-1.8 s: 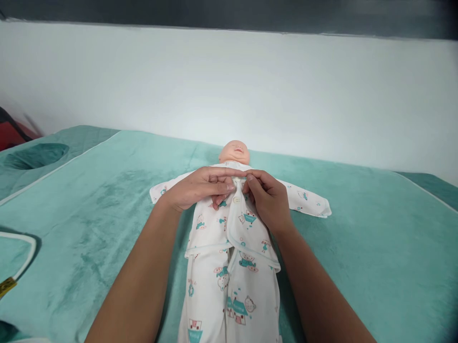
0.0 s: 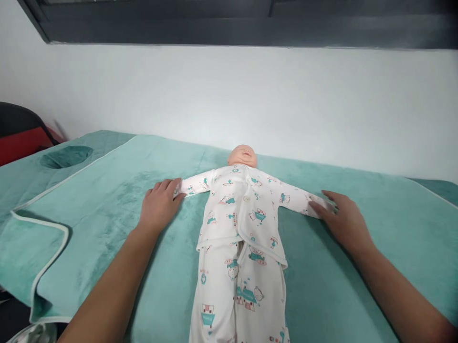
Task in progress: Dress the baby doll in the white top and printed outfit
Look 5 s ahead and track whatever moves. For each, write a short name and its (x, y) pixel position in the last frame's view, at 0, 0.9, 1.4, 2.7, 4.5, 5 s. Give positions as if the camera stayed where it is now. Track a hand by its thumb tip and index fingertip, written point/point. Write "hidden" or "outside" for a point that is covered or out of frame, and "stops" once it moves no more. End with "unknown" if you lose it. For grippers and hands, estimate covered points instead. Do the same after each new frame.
left hand: (183, 192)/(182, 181) (162, 186)/(159, 177) (160, 191)/(159, 183) outside outside unknown
right hand: (310, 202)/(317, 194) (309, 215)/(307, 210) (288, 266)/(285, 265) outside unknown

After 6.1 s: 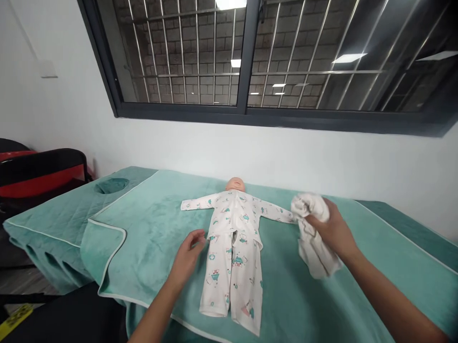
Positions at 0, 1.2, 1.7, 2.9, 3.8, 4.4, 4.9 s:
left hand: (207, 237)/(206, 232) (224, 192)/(221, 189) (234, 186)/(240, 180) (236, 191)/(239, 190) (234, 195)/(237, 196) (235, 198)/(238, 198) (237, 198)/(239, 198)
right hand: (303, 215)/(313, 200) (255, 194)/(255, 199) (239, 183)/(240, 187) (242, 192)/(243, 195) (240, 195)/(249, 201) (244, 201)/(246, 205) (242, 196)/(244, 200)

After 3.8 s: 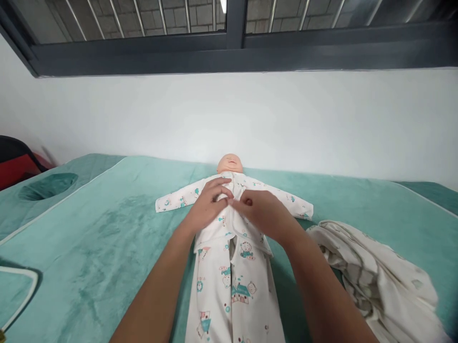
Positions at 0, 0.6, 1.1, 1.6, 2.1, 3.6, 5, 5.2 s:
printed baby top: (231, 210) (233, 210) (233, 211) (233, 210) (232, 205) (233, 200) (272, 214) (273, 215)
left hand: (227, 198)/(232, 199) (228, 203)/(233, 204) (232, 203)/(236, 204) (227, 193)/(226, 197) (221, 189)/(219, 193) (188, 197)/(199, 186) (192, 189)/(200, 182) (194, 190)/(202, 182)
right hand: (237, 200)/(252, 210) (243, 209)/(248, 217) (240, 199)/(244, 205) (234, 201)/(241, 203) (274, 193)/(278, 200) (262, 207)/(257, 191) (272, 200)/(270, 187) (270, 202)/(269, 187)

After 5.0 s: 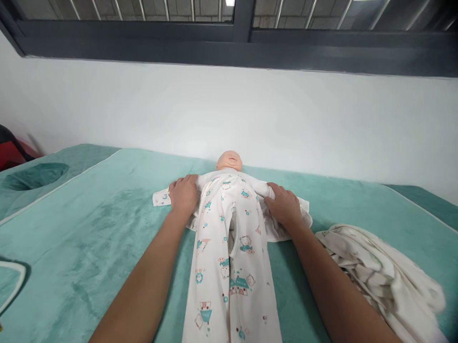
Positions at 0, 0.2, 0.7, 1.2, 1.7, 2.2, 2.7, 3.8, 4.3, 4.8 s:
baby doll: (229, 204) (229, 204) (228, 204) (229, 205) (232, 204) (247, 206) (248, 206) (235, 204) stops
printed baby top: (268, 212) (269, 213) (197, 211) (196, 209) (197, 209) (205, 210) (207, 210) (198, 209) (197, 209) (276, 212)
left hand: (191, 184)/(199, 178) (193, 185)/(201, 177) (194, 183)/(199, 178) (190, 185)/(196, 177) (187, 186)/(194, 177) (183, 188)/(191, 180) (193, 194)/(196, 184) (177, 190)/(174, 188) stops
right hand: (270, 197)/(268, 185) (268, 199)/(268, 185) (208, 183)/(202, 179) (198, 186)/(204, 180) (196, 191)/(199, 182) (212, 179)/(215, 174) (213, 176)/(218, 170) (222, 175)/(217, 172) (270, 194)/(263, 183) (279, 192)/(274, 186)

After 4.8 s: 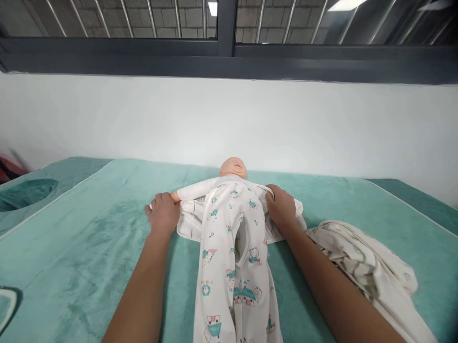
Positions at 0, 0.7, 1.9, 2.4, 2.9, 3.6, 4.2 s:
baby doll: (234, 210) (234, 210) (228, 210) (213, 208) (209, 210) (215, 211) (216, 211)
left hand: (175, 200)/(170, 197) (171, 201)/(178, 190) (255, 197)/(254, 193) (236, 186)/(238, 180) (231, 185)/(235, 178) (246, 195)/(247, 188) (202, 194)/(203, 190)
right hand: (270, 194)/(266, 188) (272, 190)/(267, 186) (270, 190)/(266, 189) (274, 188)/(270, 188) (275, 188)/(274, 183) (276, 187)/(281, 185) (279, 188)/(281, 180)

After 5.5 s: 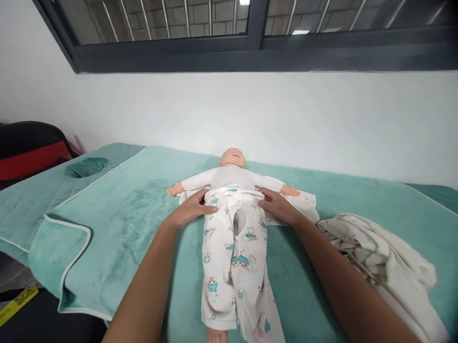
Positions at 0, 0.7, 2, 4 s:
printed baby pants: (235, 259) (237, 269) (248, 321) hidden
left hand: (219, 205)/(216, 198) (216, 239)/(211, 220) outside/(230, 285) unknown
right hand: (255, 202)/(256, 202) (256, 235)/(254, 224) outside/(267, 316) unknown

